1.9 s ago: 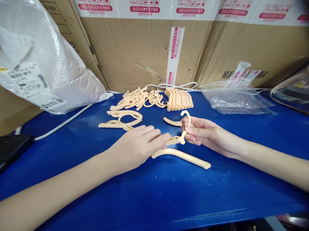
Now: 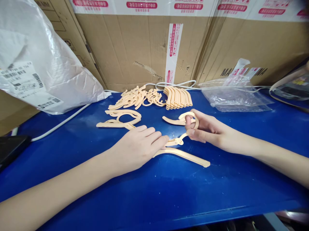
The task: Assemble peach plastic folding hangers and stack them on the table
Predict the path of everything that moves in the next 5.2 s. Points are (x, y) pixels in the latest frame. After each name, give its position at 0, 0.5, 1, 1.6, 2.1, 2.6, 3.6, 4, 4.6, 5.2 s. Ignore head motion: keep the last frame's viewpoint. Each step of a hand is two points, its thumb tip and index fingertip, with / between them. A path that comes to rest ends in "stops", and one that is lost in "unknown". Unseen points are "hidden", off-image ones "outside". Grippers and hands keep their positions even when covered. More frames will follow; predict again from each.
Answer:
peach plastic hanger hook: (196, 123) (194, 125) (194, 127) (193, 127) (193, 126) (154, 112) (164, 118) (166, 122) (165, 122) (166, 120)
peach plastic hanger arm: (167, 144) (168, 145) (168, 146) (168, 147) (123, 130) (133, 156) (134, 163) (133, 165) (132, 161) (134, 159)
peach plastic hanger arm: (182, 155) (182, 155) (182, 155) (182, 155) (182, 155) (176, 144) (181, 140) (181, 141) (180, 145) (180, 149)
left hand: (163, 144)/(164, 140) (165, 147)/(164, 142) (163, 147)/(165, 143) (163, 146)/(166, 142) (165, 142)/(165, 140) (159, 133)/(153, 133) (163, 132)/(169, 136) (167, 138)/(172, 139) (165, 137)/(170, 139) (164, 139)/(170, 139)
right hand: (186, 132)/(191, 130) (185, 131)/(191, 131) (186, 132)/(190, 131) (185, 134)/(189, 133) (180, 142)/(181, 134) (178, 144)/(178, 144) (179, 145)/(180, 142) (179, 144)/(183, 141) (179, 149)/(180, 142) (179, 155)/(181, 149)

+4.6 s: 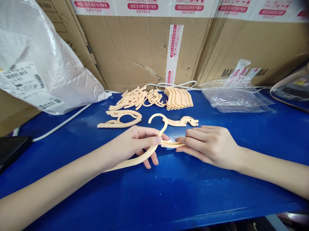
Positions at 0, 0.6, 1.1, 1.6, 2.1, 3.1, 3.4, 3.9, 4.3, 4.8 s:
peach plastic hanger hook: (166, 123) (167, 120) (169, 123) (171, 129) (170, 126) (172, 126) (174, 125) (178, 128) (177, 128) (176, 126)
peach plastic hanger arm: (133, 162) (135, 160) (134, 162) (135, 165) (137, 161) (138, 160) (110, 149) (120, 134) stops
peach plastic hanger arm: (181, 146) (181, 150) (181, 147) (181, 148) (181, 152) (182, 152) (184, 148) (186, 139) (183, 131) (180, 127)
left hand: (166, 138)/(171, 140) (165, 139)/(171, 140) (168, 141)/(175, 139) (167, 146)/(173, 149) (166, 144)/(173, 146) (168, 140)/(173, 145) (163, 142)/(160, 149) (165, 151)/(159, 150) (167, 152)/(157, 150) (167, 153)/(158, 150)
right hand: (180, 149)/(181, 143) (180, 155)/(182, 149) (181, 149)/(183, 145) (179, 153)/(185, 148) (180, 157)/(185, 153) (182, 157)/(186, 157) (182, 153)/(188, 151) (181, 149)/(186, 133) (186, 142)/(184, 133) (183, 149)/(171, 139)

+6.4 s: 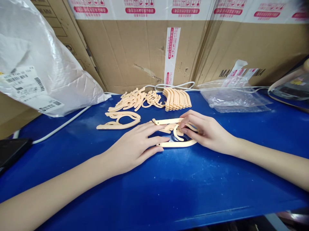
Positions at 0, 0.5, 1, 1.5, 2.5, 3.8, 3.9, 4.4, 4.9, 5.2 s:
peach plastic hanger hook: (176, 130) (178, 121) (179, 123) (180, 118) (184, 117) (182, 114) (182, 115) (182, 116) (181, 121) (180, 122)
peach plastic hanger arm: (180, 144) (182, 139) (181, 135) (178, 137) (182, 139) (179, 143) stops
peach plastic hanger arm: (175, 121) (179, 115) (178, 119) (184, 115) (189, 112) (187, 111) (188, 111) (188, 110) (186, 114) (185, 115)
small curved peach plastic clip: (167, 128) (161, 128) (162, 126) (157, 141) (156, 140) (157, 142) stops
small curved peach plastic clip: hidden (169, 128) (166, 125) (159, 126) stops
left hand: (162, 147)/(171, 141) (160, 145)/(165, 136) (156, 138)/(163, 128) (147, 127)/(157, 127) (156, 142)/(157, 144) (162, 148)/(156, 142) (163, 148)/(157, 142) (164, 150)/(158, 143) (165, 152)/(155, 142) (164, 152)/(155, 140)
right hand: (184, 130)/(182, 131) (189, 121)/(184, 122) (184, 128)/(180, 126) (183, 140)/(182, 140) (181, 144)/(183, 141) (179, 147)/(188, 146) (179, 148)/(188, 146) (179, 148)/(188, 143) (180, 148)/(183, 143) (179, 149)/(184, 145)

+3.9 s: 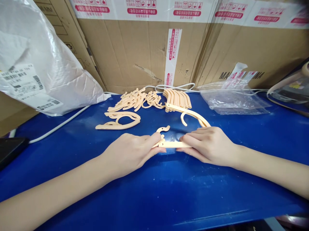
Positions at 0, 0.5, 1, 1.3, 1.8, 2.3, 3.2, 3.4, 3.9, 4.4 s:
peach plastic hanger hook: (183, 116) (183, 117) (181, 122) (180, 123) (178, 127) (177, 131) (178, 131) (177, 131) (178, 130) (176, 120)
peach plastic hanger arm: (180, 145) (179, 146) (179, 146) (178, 147) (178, 146) (178, 149) (178, 150) (178, 150) (179, 149) (176, 138)
peach plastic hanger arm: (188, 112) (189, 111) (187, 116) (186, 117) (183, 121) (181, 127) (182, 126) (182, 126) (183, 125) (183, 117)
small curved peach plastic clip: (157, 144) (157, 146) (158, 145) (157, 145) (158, 142) (158, 141) (155, 148) (154, 149) (154, 150) (150, 144)
left hand: (163, 150)/(157, 144) (164, 152)/(158, 144) (166, 153)/(155, 144) (165, 153)/(155, 142) (162, 151)/(147, 147) (162, 154)/(146, 148) (163, 152)/(145, 151) (164, 152)/(144, 153) (163, 152)/(145, 154) (160, 145)/(144, 149)
right hand: (179, 150)/(189, 148) (179, 150)/(188, 145) (180, 150)/(184, 144) (180, 151)/(184, 147) (178, 151)/(186, 149) (179, 154)/(186, 154) (178, 155)/(185, 154) (178, 155)/(186, 155) (178, 154)/(185, 153) (184, 138)/(189, 137)

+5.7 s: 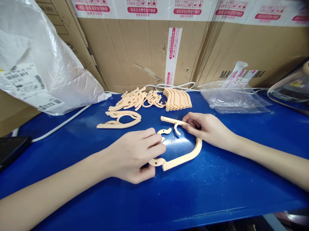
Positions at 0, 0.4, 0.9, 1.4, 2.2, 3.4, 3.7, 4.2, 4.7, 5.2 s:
peach plastic hanger hook: (176, 126) (176, 125) (177, 124) (177, 125) (177, 121) (177, 122) (177, 124) (173, 128) (167, 133) (167, 135)
peach plastic hanger arm: (183, 159) (181, 156) (180, 155) (179, 154) (176, 153) (176, 151) (173, 144) (173, 144) (170, 151) (160, 143)
peach plastic hanger arm: (181, 123) (181, 122) (181, 120) (181, 121) (181, 119) (181, 119) (181, 122) (178, 126) (172, 133) (173, 133)
small curved peach plastic clip: (154, 162) (156, 147) (163, 137) (168, 135) (171, 136) (177, 145) (170, 140) (170, 140) (167, 146) (160, 138)
small curved peach plastic clip: (162, 132) (162, 132) (162, 132) (162, 132) (162, 132) (162, 132) hidden hidden hidden (138, 162)
left hand: (155, 158)/(159, 157) (157, 147)/(165, 140) (158, 145)/(169, 140) (151, 146)/(172, 144) (163, 155)/(172, 146) (161, 151)/(173, 146) (157, 140)/(163, 129) (156, 138)/(143, 146) (157, 142)/(163, 146) (148, 132)/(163, 132)
right hand: (185, 128)/(185, 127) (184, 127)/(183, 124) (185, 125)/(182, 122) (185, 125)/(182, 121) (185, 123)/(180, 118) (185, 125)/(179, 118) (184, 126)/(178, 121) (182, 130)/(177, 124) (183, 140)/(175, 135) (176, 216)/(150, 170)

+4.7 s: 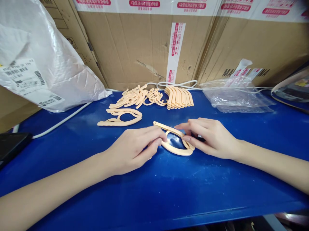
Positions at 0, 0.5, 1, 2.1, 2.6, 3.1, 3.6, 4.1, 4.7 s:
peach plastic hanger hook: (169, 132) (169, 133) (169, 133) (170, 129) (172, 138) (166, 134) (162, 136) (159, 135) (157, 136)
peach plastic hanger arm: (172, 150) (161, 141) (165, 144) (162, 145) (158, 147) (154, 128) (151, 129) (157, 123) (156, 123)
peach plastic hanger arm: (174, 131) (175, 131) (174, 131) (173, 130) (178, 148) (169, 149) (165, 149) (159, 145) (157, 143)
small curved peach plastic clip: (169, 144) (162, 136) (164, 137) (162, 135) (168, 132) (160, 124) (158, 127) stops
small curved peach plastic clip: hidden (139, 160) (149, 175) (183, 139) (186, 136) (189, 134) (191, 132) (193, 130) (195, 128)
left hand: (159, 140)/(165, 145) (149, 130)/(165, 130) (152, 135)/(166, 132) (150, 134)/(162, 136) (150, 140)/(165, 144) (151, 132)/(154, 136) (154, 130)/(155, 133) (152, 129)/(155, 132) (152, 130)/(153, 134)
right hand: (185, 139)/(177, 133) (178, 215)/(152, 168) (176, 184)/(172, 172) (195, 120)/(187, 124) (186, 121)/(179, 119) (184, 137)/(178, 136) (184, 134)/(179, 129) (190, 131)/(180, 126) (188, 130)/(181, 124)

